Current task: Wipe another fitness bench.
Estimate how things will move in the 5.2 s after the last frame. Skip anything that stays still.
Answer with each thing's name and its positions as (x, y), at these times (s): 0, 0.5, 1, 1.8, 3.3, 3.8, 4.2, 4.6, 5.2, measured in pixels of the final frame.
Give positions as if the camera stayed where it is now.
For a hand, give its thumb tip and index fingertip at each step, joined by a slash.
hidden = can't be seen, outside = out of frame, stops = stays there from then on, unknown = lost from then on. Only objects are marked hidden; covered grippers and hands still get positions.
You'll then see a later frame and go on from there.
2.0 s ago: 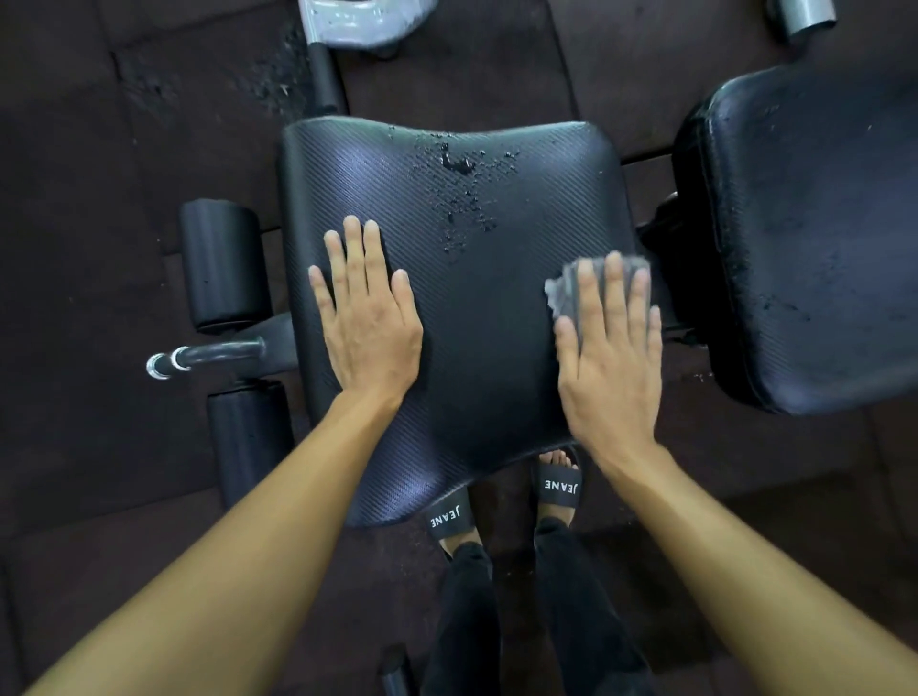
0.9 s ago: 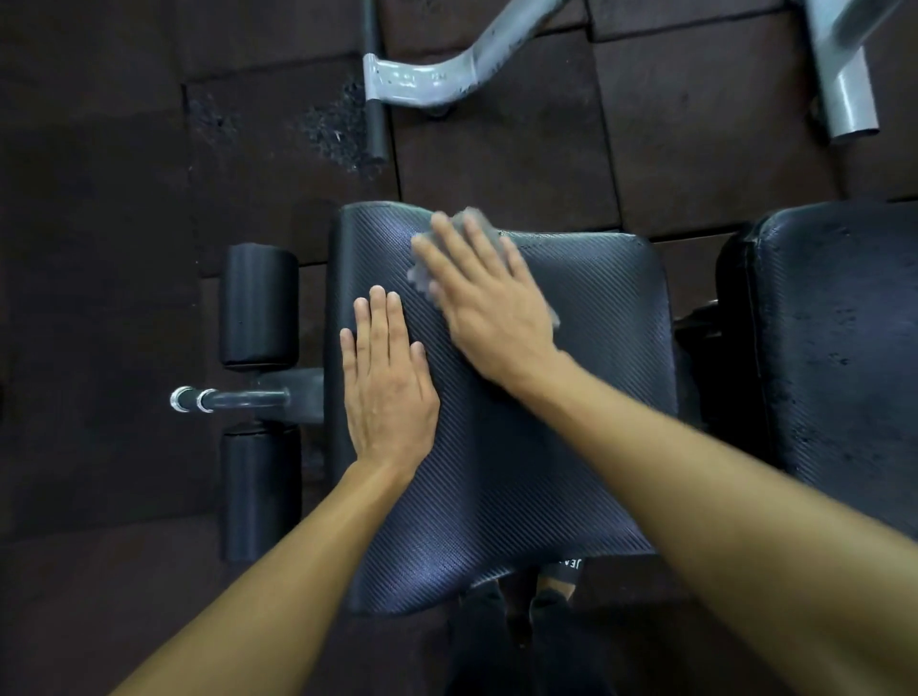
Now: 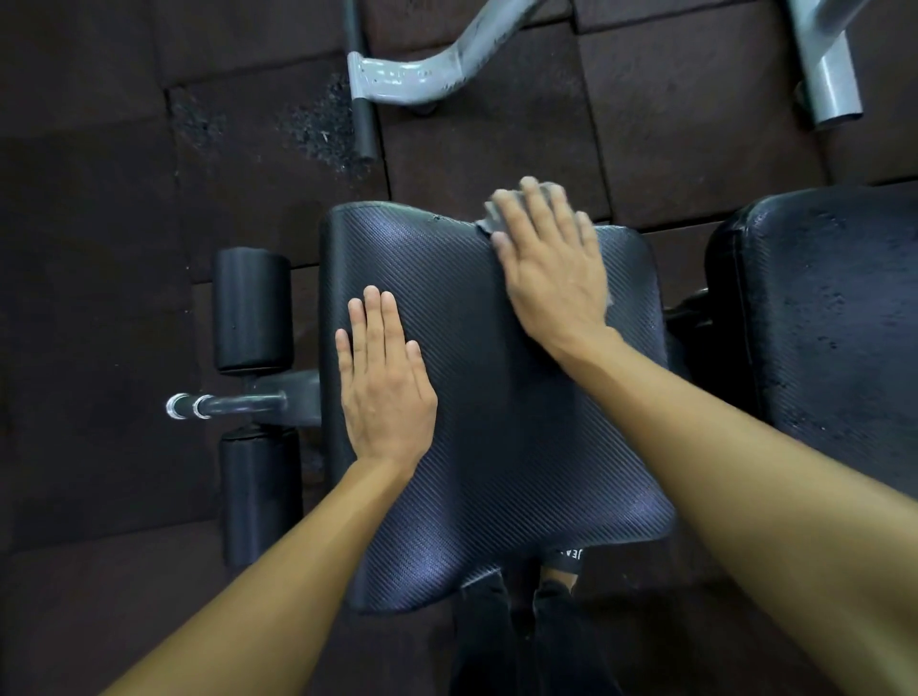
gray cleaning cloth: (538, 234) (591, 351) (702, 379) outside (826, 435) (842, 304) (781, 270) (855, 308) outside
left hand: (403, 345)/(374, 299) (404, 345)/(378, 299) (560, 402)/(546, 333) outside (862, 458)/(826, 402) (896, 320)/(849, 273) (824, 252)/(771, 216) (883, 311)/(846, 259) outside
right hand: (516, 244)/(521, 202) (568, 379)/(566, 331) (724, 433)/(710, 356) outside outside outside outside outside outside

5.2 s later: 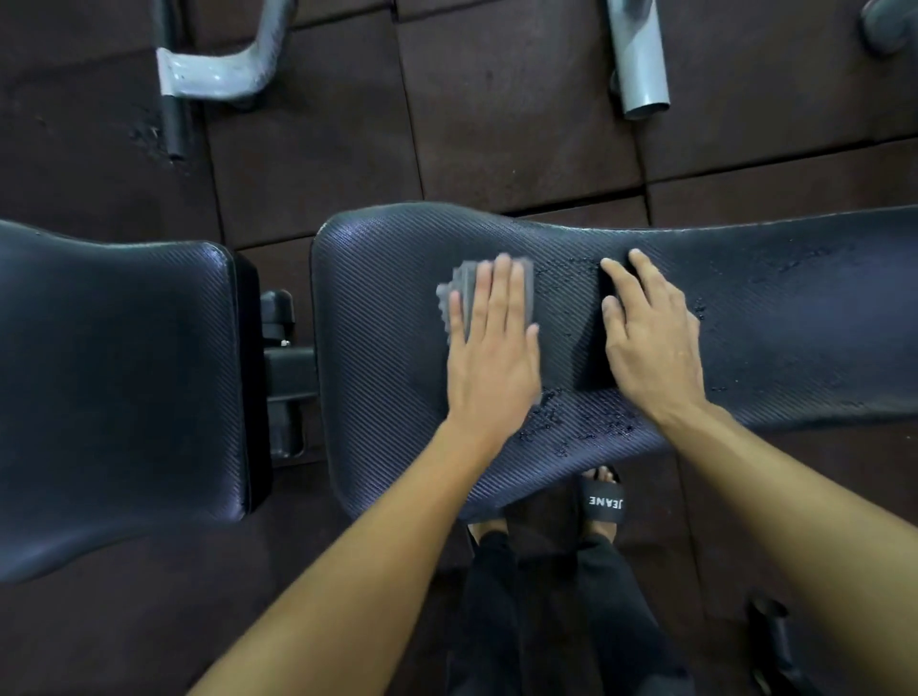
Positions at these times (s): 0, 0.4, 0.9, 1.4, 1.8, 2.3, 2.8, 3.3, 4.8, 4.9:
gray cleaning cloth: (489, 309) (430, 265) (449, 409) (522, 415) (427, 361) (631, 379) (580, 258) (627, 406) (879, 358) (854, 317)
left hand: (515, 331)/(493, 276) (469, 270)/(431, 224) (478, 414)/(446, 365) (541, 429)/(515, 380) (469, 354)/(429, 315) (595, 349)/(575, 302) (489, 343)/(468, 300) (522, 356)/(512, 311) (763, 326)/(750, 278) (759, 324)/(747, 277)
right hand: (613, 298)/(614, 259) (610, 310)/(611, 263) (623, 311)/(615, 263) (620, 314)/(612, 264) (618, 313)/(611, 265) (666, 377)/(654, 339) (580, 264)/(579, 215) (609, 432)/(609, 383) (848, 370)/(858, 320) (826, 333)/(830, 284)

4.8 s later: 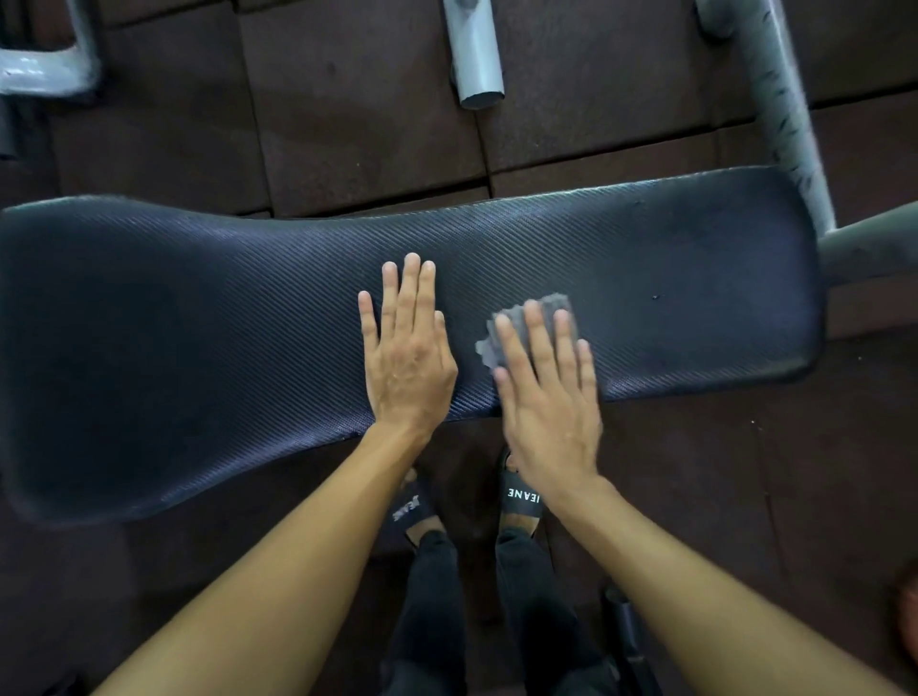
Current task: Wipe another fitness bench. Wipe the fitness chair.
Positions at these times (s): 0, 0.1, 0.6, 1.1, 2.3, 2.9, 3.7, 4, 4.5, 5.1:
gray cleaning cloth: (534, 344) (511, 303) (664, 316) (756, 203) (770, 294) hidden hidden hidden hidden hidden
left hand: (427, 316)/(415, 267) (425, 313)/(412, 266) (448, 310)/(440, 256) (557, 284)/(538, 233) (562, 285)/(543, 235) unknown
right hand: (506, 358)/(515, 306) (483, 321)/(489, 271) (624, 335)/(644, 285) (734, 208)/(752, 161) (746, 306)/(756, 260) unknown

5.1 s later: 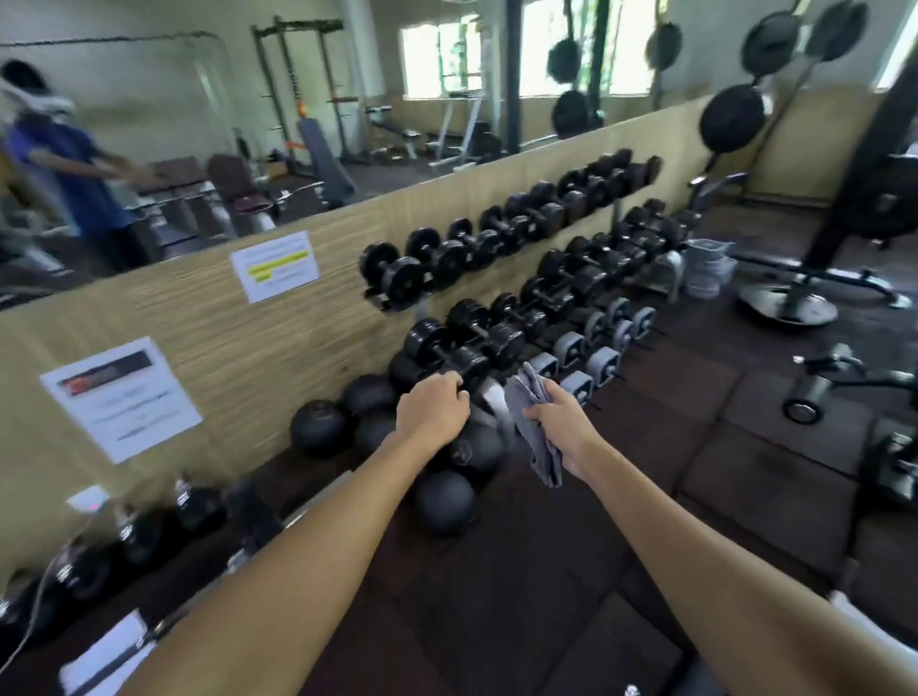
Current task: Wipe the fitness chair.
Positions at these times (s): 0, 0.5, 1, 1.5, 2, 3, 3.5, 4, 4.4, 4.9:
gray cleaning cloth: (532, 419) (661, 354) (827, 368) outside outside outside outside outside outside outside
left hand: (462, 389)/(459, 382) (613, 320)/(612, 320) (778, 329)/(783, 332) outside outside outside outside outside outside outside
right hand: (531, 414)/(517, 384) (664, 351)/(666, 328) (820, 356)/(835, 356) outside outside outside outside outside outside outside

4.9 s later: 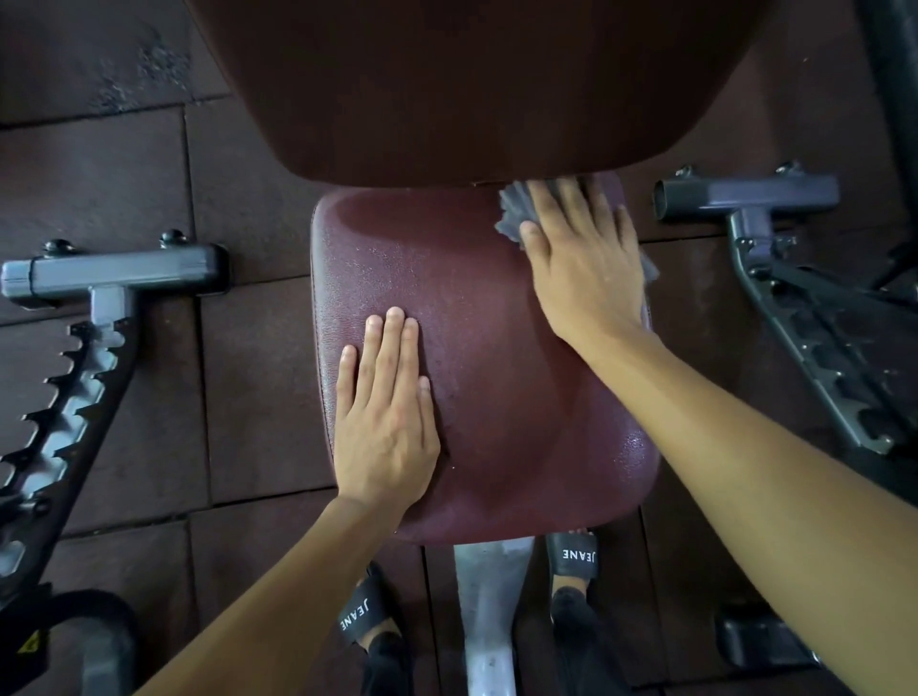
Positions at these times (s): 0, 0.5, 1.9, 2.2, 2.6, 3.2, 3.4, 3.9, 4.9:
gray cleaning cloth: (564, 230) (467, 355) (378, 254) (355, 339) (395, 336) (416, 414) (427, 432) (411, 406) hidden
left hand: (413, 376)/(398, 322) (391, 370)/(381, 317) (407, 248)/(372, 198) (398, 348)/(360, 297) (422, 348)/(387, 293) (460, 416)/(427, 361) (378, 418)/(356, 365) (326, 441)/(321, 384) unknown
right hand: (540, 234)/(546, 186) (426, 364)/(424, 313) (546, 320)/(555, 286) (547, 318)/(554, 283) (544, 401)/(557, 346) (543, 406)/(553, 352) (482, 418)/(484, 364) (403, 420)/(427, 362) unknown

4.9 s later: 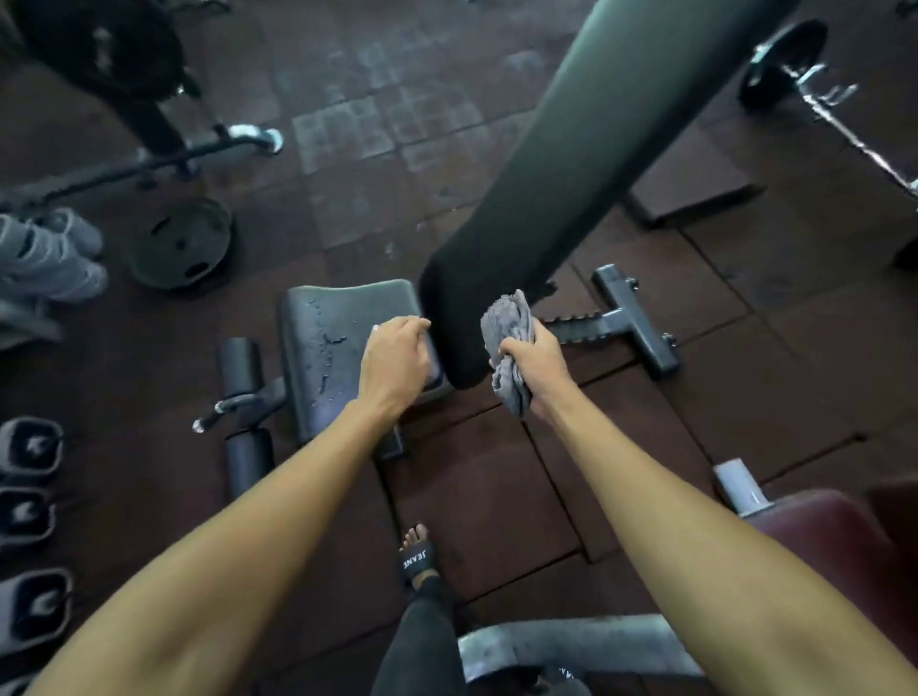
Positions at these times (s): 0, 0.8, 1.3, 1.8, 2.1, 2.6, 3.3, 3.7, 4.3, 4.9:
gray cleaning cloth: (508, 349) (387, 335) (382, 353) (402, 328) (379, 355) (395, 329) (360, 320) (375, 305) (374, 330) (375, 377)
left hand: (411, 340)/(422, 330) (290, 343)/(298, 331) (340, 354)/(334, 337) (340, 357)/(332, 340) (340, 357)/(332, 340) (327, 343)/(317, 327) (322, 343)/(310, 328) (318, 346)/(308, 330) stops
right hand: (502, 352)/(496, 322) (381, 335)/(375, 311) (389, 367)/(380, 341) (396, 334)/(398, 315) (367, 358)/(365, 339) (386, 338)/(386, 319) (347, 327)/(344, 309) (368, 320)/(366, 302) (367, 345)/(366, 325) (364, 389)/(362, 369)

